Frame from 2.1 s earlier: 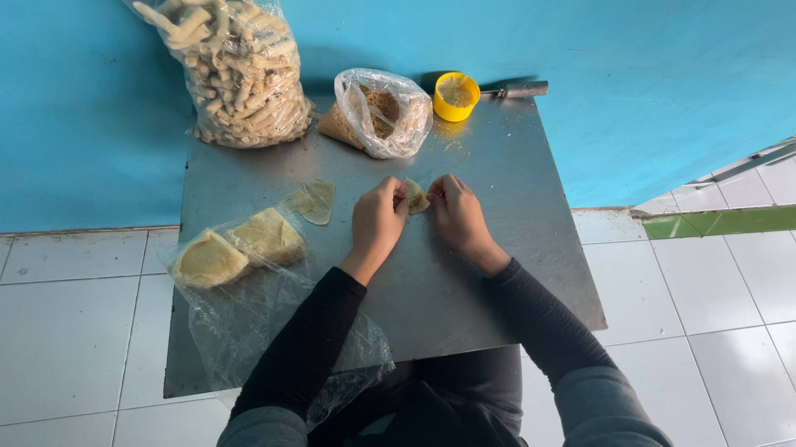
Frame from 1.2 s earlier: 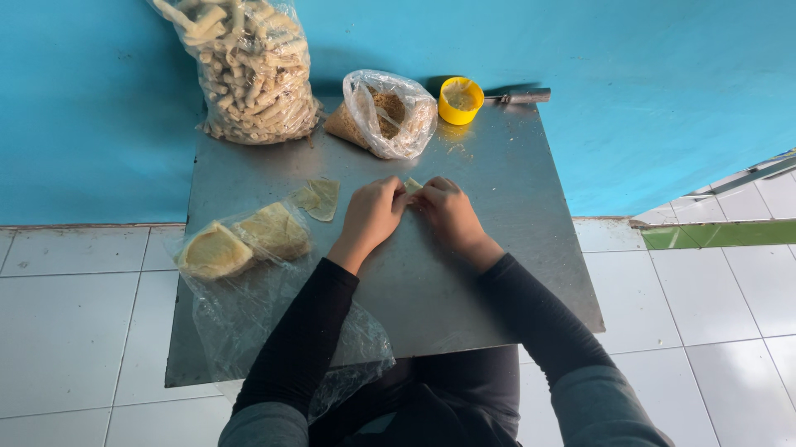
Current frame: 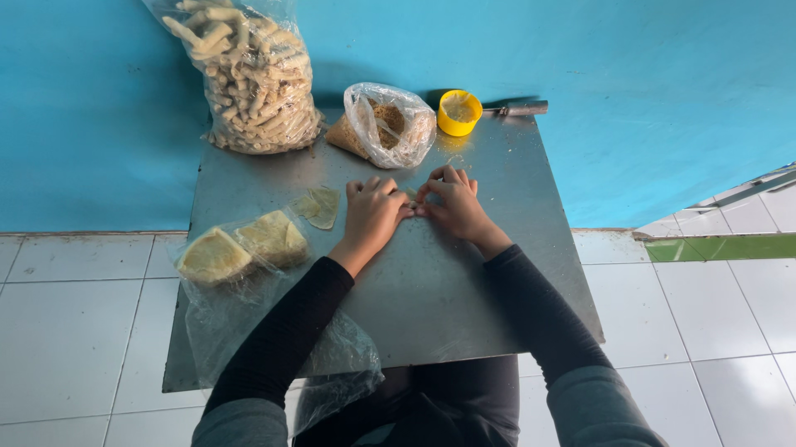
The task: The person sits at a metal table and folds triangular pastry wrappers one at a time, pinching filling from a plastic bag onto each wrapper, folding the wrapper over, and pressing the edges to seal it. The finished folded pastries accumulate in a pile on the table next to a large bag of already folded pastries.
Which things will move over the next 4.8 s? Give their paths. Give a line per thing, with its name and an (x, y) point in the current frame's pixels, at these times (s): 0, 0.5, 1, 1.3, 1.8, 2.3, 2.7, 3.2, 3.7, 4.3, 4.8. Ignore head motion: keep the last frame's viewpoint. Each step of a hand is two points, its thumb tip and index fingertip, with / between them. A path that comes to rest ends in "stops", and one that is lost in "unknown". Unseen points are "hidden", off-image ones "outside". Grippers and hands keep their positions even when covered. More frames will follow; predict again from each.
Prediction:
thin triangular pastry wrapper: (318, 206) (318, 206) (318, 206) (318, 206) (318, 206) (318, 206) (318, 206) (318, 206) (318, 206) (321, 209) (410, 242)
left hand: (410, 206)/(403, 205) (409, 197)/(404, 197) (404, 209)/(396, 207) (398, 178)/(394, 172) (403, 138)/(398, 137) (246, 14)/outside (225, 298)/(222, 313) (309, 405)/(271, 380) (309, 250)/(315, 236) (303, 210)/(304, 210) (413, 256)/(402, 257)
right hand: (420, 209)/(421, 200) (420, 196)/(423, 190) (417, 206)/(423, 201) (412, 178)/(420, 174) (438, 168)/(440, 170) (431, 169)/(434, 170) (378, 217)/(388, 208) (369, 265)/(374, 255) (452, 336)/(453, 333) (449, 334)/(453, 333) (457, 316)/(450, 304)

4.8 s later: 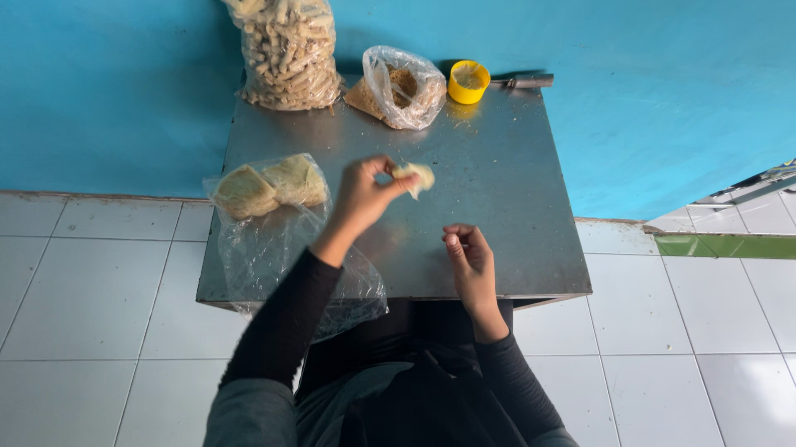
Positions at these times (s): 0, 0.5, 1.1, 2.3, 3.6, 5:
thin triangular pastry wrapper: (414, 178) (467, 221) (457, 227) (457, 217) (333, 136) (340, 137)
clear plastic bag of pastry wrappers: (281, 236) (281, 236) (281, 236) (281, 236) (265, 234) (273, 239)
left hand: (415, 179)/(406, 182) (449, 226)/(434, 178) (445, 261)/(461, 195) (381, 222)/(450, 196) (294, 321)/(292, 313) (239, 249)/(205, 215)
right hand: (452, 237)/(446, 229) (463, 220)/(476, 194) (452, 269)/(448, 247) (481, 236)/(477, 225) (332, 159)/(321, 147) (239, 244)/(248, 222)

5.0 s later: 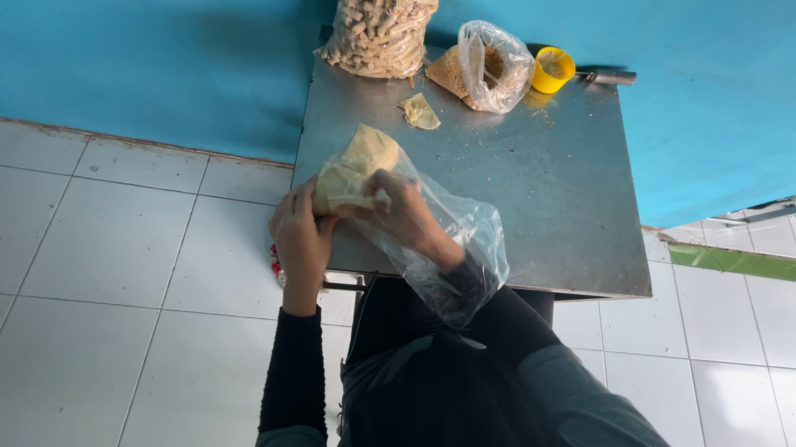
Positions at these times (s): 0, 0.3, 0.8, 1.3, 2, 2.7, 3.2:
clear plastic bag of pastry wrappers: (396, 214) (390, 227) (365, 211) (351, 209) stops
small stack of pastry wrappers: (354, 199) (453, 281) (475, 177) (643, 142) (557, 150) (541, 125) (535, 133)
left hand: (338, 217)/(314, 179) (305, 201)/(290, 161) (493, 257)/(460, 253) (578, 108)/(582, 98) (539, 132)/(552, 142) (534, 131)/(538, 135) (538, 131)/(535, 133)
right hand: (353, 214)/(363, 193) (468, 287)/(459, 265) (490, 171)/(490, 159) (637, 140)/(642, 137) (576, 132)/(575, 125) (547, 140)/(554, 128) (548, 135)/(545, 129)

